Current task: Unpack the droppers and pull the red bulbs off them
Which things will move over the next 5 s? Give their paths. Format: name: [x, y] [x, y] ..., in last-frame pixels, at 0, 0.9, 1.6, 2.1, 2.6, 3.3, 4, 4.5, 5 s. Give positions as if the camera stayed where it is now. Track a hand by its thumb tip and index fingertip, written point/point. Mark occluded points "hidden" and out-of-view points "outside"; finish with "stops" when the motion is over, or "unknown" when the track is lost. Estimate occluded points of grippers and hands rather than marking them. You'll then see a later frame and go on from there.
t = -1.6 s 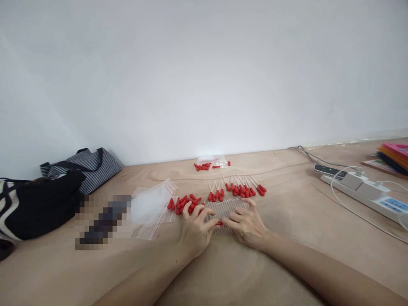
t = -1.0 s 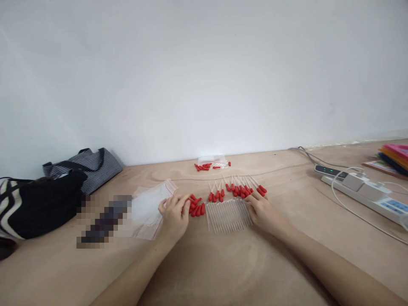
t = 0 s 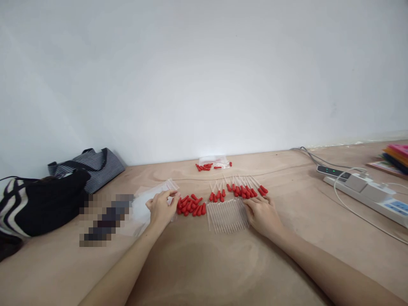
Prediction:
red rubber bulb: [211, 197] [210, 208] [223, 225] [222, 225] [221, 225] [191, 206] hidden hidden hidden
clear glass dropper tube: [210, 188] [223, 203] [230, 225] [229, 225] [229, 225] [253, 209] hidden hidden hidden
left hand: [179, 194]/[178, 194] [210, 208]/[208, 211] [224, 227]/[222, 224] [222, 225]/[220, 225] [221, 224]/[220, 225] [200, 203]/[197, 200] [184, 191]/[181, 191] [201, 186]/[198, 191] [222, 187]/[217, 193]
right hand: [247, 204]/[244, 207] [242, 210]/[236, 201] [233, 224]/[229, 225] [236, 226]/[223, 222] [237, 227]/[219, 219] [259, 205]/[250, 202] [249, 207]/[245, 209] [247, 208]/[242, 205] [245, 211]/[241, 210]

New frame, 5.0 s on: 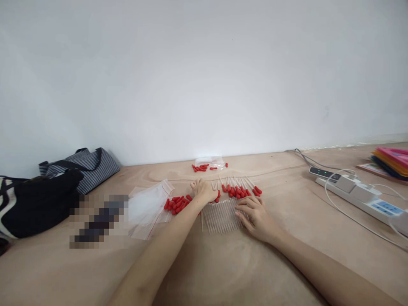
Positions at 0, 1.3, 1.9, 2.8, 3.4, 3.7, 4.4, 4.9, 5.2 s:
red rubber bulb: hidden [211, 221] [193, 201] [177, 200] hidden hidden hidden hidden hidden
clear glass dropper tube: hidden [217, 221] [233, 207] hidden hidden hidden hidden hidden hidden
red rubber bulb: hidden [212, 199] [212, 199] [212, 199] [212, 199] [211, 196] [202, 209] [214, 221] [213, 223]
clear glass dropper tube: hidden [208, 189] [208, 189] [208, 189] hidden hidden [214, 207] [221, 221] [220, 224]
left hand: [217, 188]/[213, 194] [213, 221]/[212, 222] [191, 203]/[195, 199] [184, 197]/[182, 196] [211, 187]/[205, 194] [213, 191]/[207, 194] [206, 212]/[205, 211] [217, 223]/[217, 220] [216, 225]/[212, 225]
right hand: [239, 212]/[235, 211] [224, 222]/[215, 222] [237, 209]/[227, 204] [224, 218]/[222, 216] [209, 242]/[203, 209] [208, 230]/[207, 203] [227, 221]/[223, 207] [223, 220]/[218, 218] [227, 222]/[217, 222]

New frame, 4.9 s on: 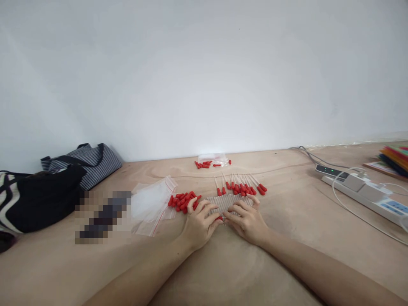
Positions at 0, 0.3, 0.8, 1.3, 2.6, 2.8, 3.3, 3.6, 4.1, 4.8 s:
red rubber bulb: [219, 192] [219, 192] [219, 192] [219, 192] [219, 192] [219, 193] [206, 188] [211, 214] [218, 218] [218, 218]
clear glass dropper tube: [216, 183] [216, 183] [216, 183] [216, 183] [216, 183] [216, 182] [220, 200] [223, 213] [225, 218] [225, 218]
left hand: [222, 220]/[221, 217] [220, 222]/[217, 222] [219, 221]/[217, 222] [213, 221]/[214, 221] [210, 184]/[204, 190] [221, 186]/[212, 189] [206, 189]/[205, 191] [212, 213]/[211, 215] [218, 218]/[217, 219] [218, 218]/[216, 220]
right hand: [227, 217]/[223, 215] [231, 219]/[222, 219] [231, 221]/[217, 217] [230, 221]/[214, 215] [232, 207]/[229, 208] [234, 205]/[232, 207] [238, 201]/[236, 192] [228, 215]/[224, 204] [223, 218]/[224, 219] [228, 218]/[221, 219]

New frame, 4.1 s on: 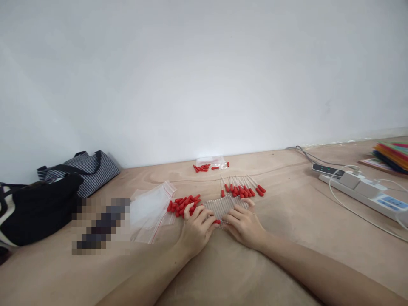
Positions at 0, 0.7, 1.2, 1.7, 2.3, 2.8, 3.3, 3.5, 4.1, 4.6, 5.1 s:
red rubber bulb: [217, 222] [218, 222] [208, 218] [177, 204] [170, 201] hidden hidden hidden hidden hidden hidden
clear glass dropper tube: [225, 222] [225, 221] [228, 216] [238, 207] hidden hidden hidden hidden hidden hidden hidden
red rubber bulb: [222, 194] [222, 194] [222, 194] [222, 194] [222, 194] [222, 194] [210, 193] [205, 192] [216, 219] [219, 222] [216, 221]
clear glass dropper tube: [221, 184] [221, 184] [221, 184] [221, 184] [221, 184] [221, 184] [215, 177] [215, 185] [223, 218] stops
left hand: [219, 222]/[217, 223] [218, 222]/[216, 224] [212, 218]/[212, 220] [187, 199]/[182, 200] [176, 195]/[175, 200] [216, 189]/[211, 193] [217, 184]/[214, 189] [206, 194]/[206, 197] [216, 219]/[214, 222] [219, 222]/[217, 222] [214, 220]/[214, 221]
right hand: [224, 222]/[225, 223] [228, 221]/[221, 222] [236, 217]/[219, 212] [247, 204]/[238, 202] [237, 206]/[235, 206] [238, 205]/[235, 206] [240, 203]/[237, 205] [238, 205]/[235, 196] [226, 221]/[223, 215] [229, 220]/[225, 222] [234, 220]/[219, 217]

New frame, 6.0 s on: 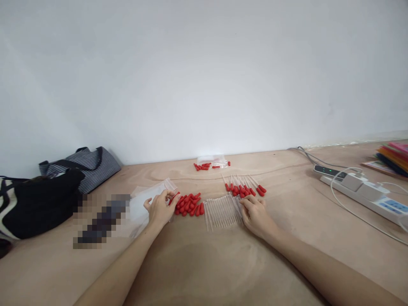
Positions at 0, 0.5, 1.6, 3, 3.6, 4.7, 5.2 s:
red rubber bulb: [227, 187] [227, 187] [206, 208] [217, 224] [205, 211] hidden hidden
clear glass dropper tube: [224, 179] [224, 179] [219, 203] [225, 224] [233, 205] hidden hidden
red rubber bulb: hidden hidden hidden [230, 188] [230, 188] [230, 188] [224, 182]
left hand: [178, 196]/[175, 198] [183, 188]/[183, 190] [206, 209]/[207, 210] [214, 222]/[215, 224] [205, 211]/[206, 211] [188, 184]/[182, 194] [231, 186]/[224, 189]
right hand: [244, 205]/[238, 206] [237, 207]/[237, 212] [237, 206]/[233, 198] [228, 222]/[222, 224] [239, 210]/[228, 202] [229, 211]/[231, 214] [242, 204]/[244, 212]

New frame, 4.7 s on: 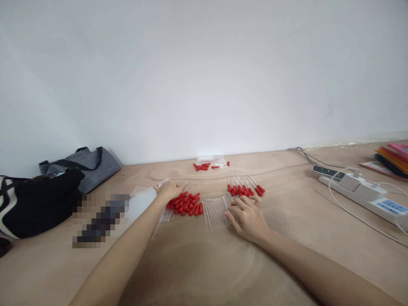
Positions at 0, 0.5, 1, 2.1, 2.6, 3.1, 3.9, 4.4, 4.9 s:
red rubber bulb: [229, 188] [223, 182] [217, 176] [217, 219] [216, 219] [204, 206] [187, 197] hidden hidden
clear glass dropper tube: [228, 179] [225, 174] [222, 169] [224, 219] [223, 220] [231, 204] hidden hidden hidden
left hand: [188, 184]/[181, 194] [230, 186]/[223, 189] [223, 180]/[220, 176] [216, 219]/[215, 218] [214, 219]/[215, 220] [202, 208]/[206, 205] [194, 195]/[190, 198] [231, 185]/[226, 189] [227, 180]/[224, 186]
right hand: [228, 210]/[230, 213] [240, 203]/[242, 212] [240, 203]/[240, 208] [226, 218]/[223, 221] [229, 220]/[219, 219] [238, 209]/[229, 204] [225, 211]/[225, 211] [228, 226]/[226, 227] [229, 225]/[227, 225]

